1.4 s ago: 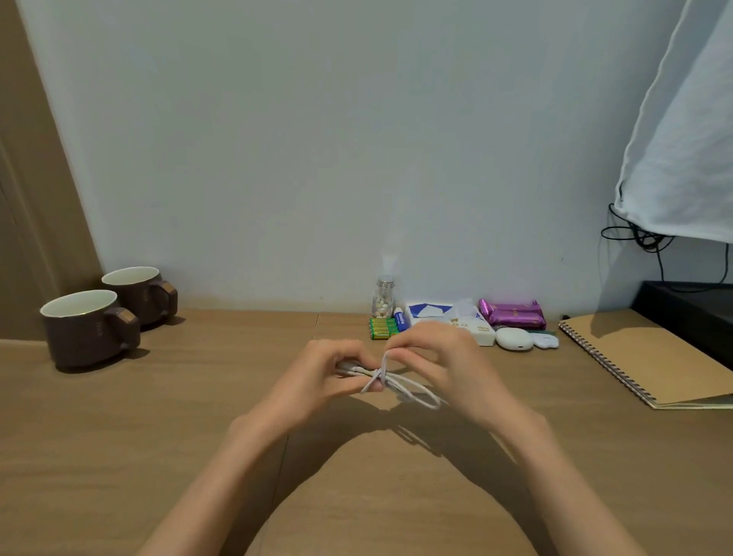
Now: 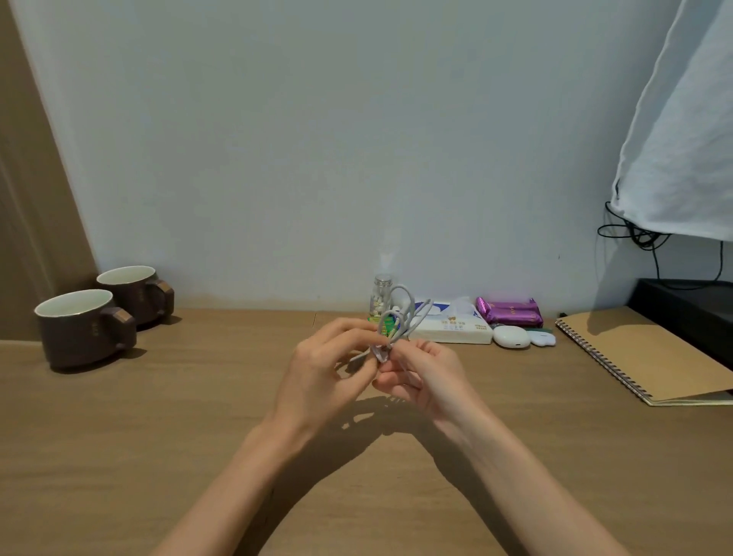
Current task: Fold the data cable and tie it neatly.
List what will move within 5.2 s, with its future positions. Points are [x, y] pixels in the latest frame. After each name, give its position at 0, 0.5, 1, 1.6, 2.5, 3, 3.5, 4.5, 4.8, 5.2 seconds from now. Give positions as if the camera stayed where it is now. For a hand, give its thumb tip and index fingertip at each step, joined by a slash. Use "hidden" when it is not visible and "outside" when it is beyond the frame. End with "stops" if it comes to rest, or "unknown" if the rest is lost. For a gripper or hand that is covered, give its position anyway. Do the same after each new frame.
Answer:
white data cable: [385, 346] [384, 360] [378, 370] [371, 377] [365, 386] [362, 375] [366, 370] [381, 353] [387, 358] [416, 345]
left hand: [377, 353]/[387, 339] [385, 360]/[383, 356] [375, 366]/[374, 364] [373, 374]/[371, 369] [364, 369]/[369, 360] [362, 360]/[366, 341] [365, 353]/[365, 331] [385, 355]/[387, 353] [392, 362]/[389, 364] [406, 342]/[402, 344]
right hand: [385, 350]/[386, 353] [389, 351]/[385, 350] [384, 370]/[377, 359] [374, 373]/[367, 368] [373, 383]/[361, 384] [372, 369]/[372, 367] [370, 366]/[365, 362] [396, 339]/[387, 329] [396, 348]/[388, 341] [420, 354]/[416, 335]

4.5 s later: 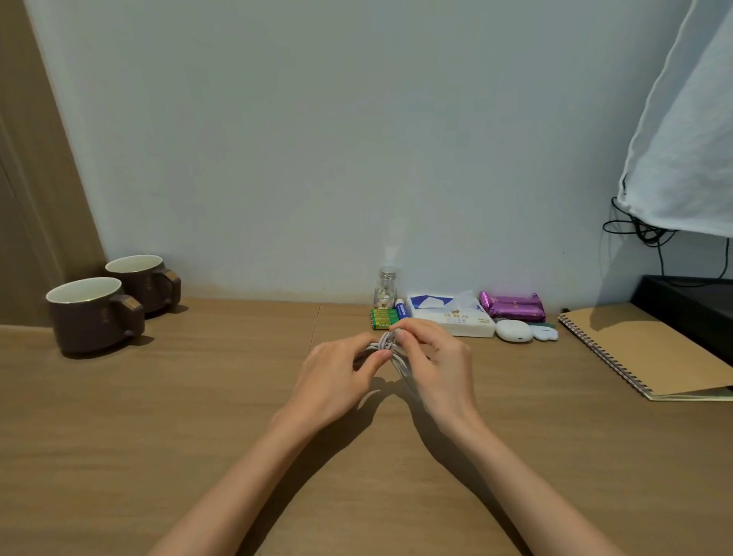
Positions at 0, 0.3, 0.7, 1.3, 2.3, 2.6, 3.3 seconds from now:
white data cable: [386, 344] [391, 349] [420, 336] [348, 295] [350, 292] [432, 317] [445, 334]
left hand: [390, 346]/[391, 344] [397, 353]/[393, 355] [410, 333]/[406, 336] [331, 299]/[329, 297] [335, 298]/[339, 292] [417, 313]/[421, 309] [436, 328]/[432, 317]
right hand: [401, 331]/[391, 321] [400, 339]/[392, 332] [424, 346]/[420, 327] [355, 299]/[348, 289] [366, 289]/[362, 287] [453, 318]/[447, 317] [460, 331]/[456, 327]

